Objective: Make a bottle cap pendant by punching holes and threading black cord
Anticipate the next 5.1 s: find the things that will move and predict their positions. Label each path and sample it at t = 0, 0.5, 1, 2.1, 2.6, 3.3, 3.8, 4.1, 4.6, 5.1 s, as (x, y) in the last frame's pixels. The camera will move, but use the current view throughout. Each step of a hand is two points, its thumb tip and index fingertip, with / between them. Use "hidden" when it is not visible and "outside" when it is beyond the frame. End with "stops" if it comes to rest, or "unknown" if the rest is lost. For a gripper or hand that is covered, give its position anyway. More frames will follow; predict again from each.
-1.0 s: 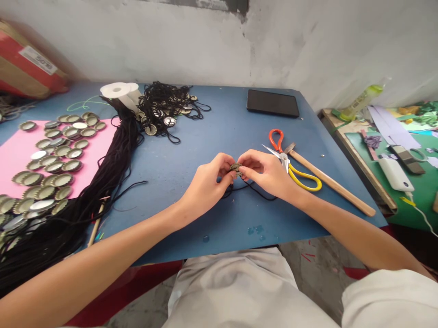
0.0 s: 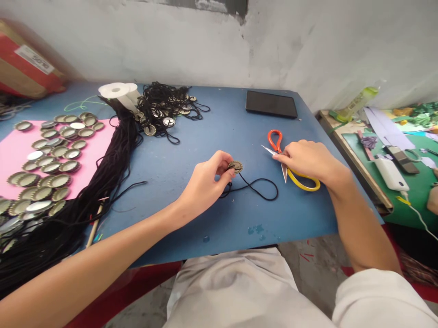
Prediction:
scissors with orange and yellow handles: (282, 159) (280, 157) (276, 158) (278, 158) (282, 163) (274, 157) (276, 156) (274, 155) (279, 159) (277, 156)
right hand: (274, 155)/(290, 166) (276, 152)/(289, 165) (276, 152)/(286, 161) (276, 140)/(266, 125) (289, 123)/(284, 119) (312, 110)/(313, 104) (284, 124)/(283, 120) (275, 134)/(276, 132) (271, 145)/(267, 143) (262, 157)/(266, 151)

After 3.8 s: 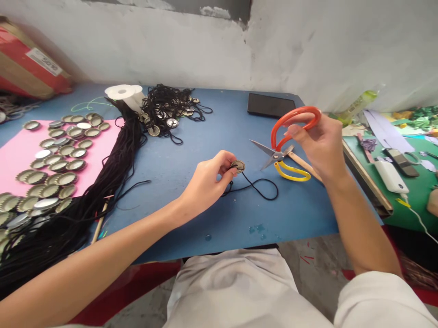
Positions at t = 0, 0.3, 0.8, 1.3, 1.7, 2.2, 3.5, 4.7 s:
metal bottle cap: (238, 166) (238, 165) (239, 167) (238, 166) (238, 164) (230, 155) stops
length of black cord: (251, 184) (251, 184) (251, 185) (251, 184) (252, 184) (239, 187) stops
scissors with orange and yellow handles: (278, 156) (277, 154) (281, 158) (278, 156) (276, 153) (261, 180) (258, 182) (257, 182)
left hand: (233, 170)/(234, 167) (234, 169)/(234, 167) (234, 170)/(235, 168) (234, 170)/(235, 167) (234, 168)/(233, 166) (230, 161)/(226, 158) (231, 161)/(226, 158) (225, 161)/(227, 157)
right hand: (285, 126)/(284, 122) (276, 136)/(278, 133) (273, 147)/(268, 145) (263, 158)/(267, 152) (262, 149)/(271, 156) (247, 171)/(257, 181) (243, 174)/(257, 183) (243, 171)/(255, 181)

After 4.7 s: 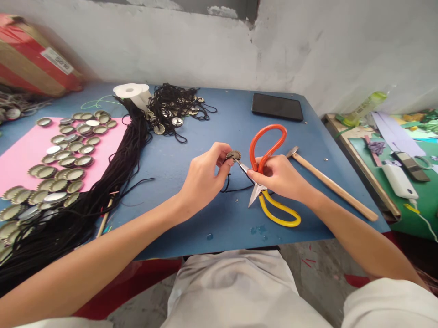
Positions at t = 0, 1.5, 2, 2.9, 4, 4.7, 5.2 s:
metal bottle cap: (234, 156) (235, 156) (236, 157) (226, 150) (234, 153) stops

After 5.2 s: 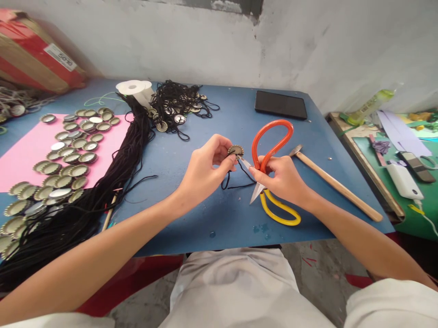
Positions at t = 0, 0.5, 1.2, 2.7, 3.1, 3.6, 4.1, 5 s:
length of black cord: (241, 186) (241, 186) (242, 186) (242, 185) (240, 186) (240, 186) (241, 185) (252, 182)
scissors with orange and yellow handles: (261, 181) (261, 182) (260, 183) (261, 183) (260, 182) (261, 182) (261, 183) (282, 165)
left hand: (237, 156)/(232, 154) (233, 159)/(239, 154) (237, 159)/(239, 157) (235, 161)/(238, 156) (232, 157)/(234, 152) (234, 159)/(236, 154) (226, 154)/(230, 148) (231, 159)/(235, 155)
right hand: (248, 169)/(259, 180) (249, 169)/(259, 180) (249, 171)/(261, 182) (251, 170)/(261, 181) (250, 170)/(262, 182) (250, 170)/(262, 182) (249, 169)/(260, 180) (269, 141)/(284, 158)

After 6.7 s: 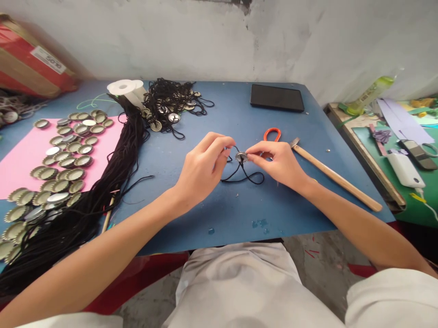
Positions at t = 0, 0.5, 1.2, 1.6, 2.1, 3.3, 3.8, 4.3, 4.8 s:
metal bottle cap: (241, 157) (243, 160) (245, 163) (245, 167) (247, 157) (243, 158) (249, 151) (263, 133) (287, 110)
length of black cord: (244, 175) (247, 176) (245, 179) (245, 185) (248, 179) (242, 182) (248, 176) (255, 165) (255, 144)
left hand: (224, 150)/(234, 148) (237, 160)/(242, 161) (238, 163)/(239, 168) (238, 169)/(243, 174) (236, 163)/(235, 168) (237, 167)/(236, 174) (243, 173)/(236, 178) (243, 185)/(236, 190) (219, 175)/(214, 181)
right hand: (246, 157)/(243, 160) (241, 163)/(245, 162) (246, 161)/(250, 166) (242, 171)/(247, 172) (250, 157)/(254, 163) (251, 160)/(256, 167) (258, 152)/(262, 159) (270, 135)/(271, 141) (294, 110)/(291, 120)

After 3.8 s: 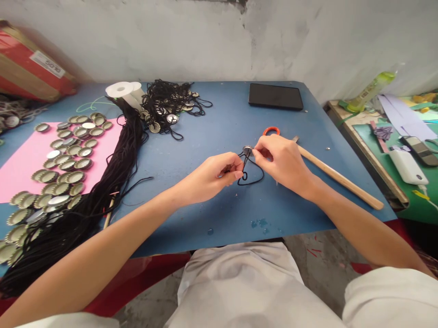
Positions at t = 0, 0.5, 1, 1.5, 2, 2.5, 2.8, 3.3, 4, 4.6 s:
metal bottle cap: (247, 150) (261, 132) (284, 109) (299, 100) (273, 125) (258, 203) stops
length of black cord: (246, 176) (254, 165) (253, 144) (256, 141) (245, 154) (243, 185) stops
left hand: (241, 173)/(234, 178) (241, 185)/(235, 190) (218, 175)/(213, 181) (207, 172)/(210, 184) (204, 148)/(207, 156) (220, 140)/(223, 148) (226, 145)/(228, 146) (226, 147)/(231, 146) (231, 153)/(234, 141) (231, 155)/(237, 159)
right hand: (256, 151)/(260, 159) (269, 134)/(269, 140) (292, 108)/(289, 118) (307, 98)/(305, 111) (285, 127)/(283, 136) (261, 144)/(265, 152) (257, 146)/(260, 147) (258, 146)/(257, 150) (245, 148)/(249, 146) (237, 162)/(241, 155)

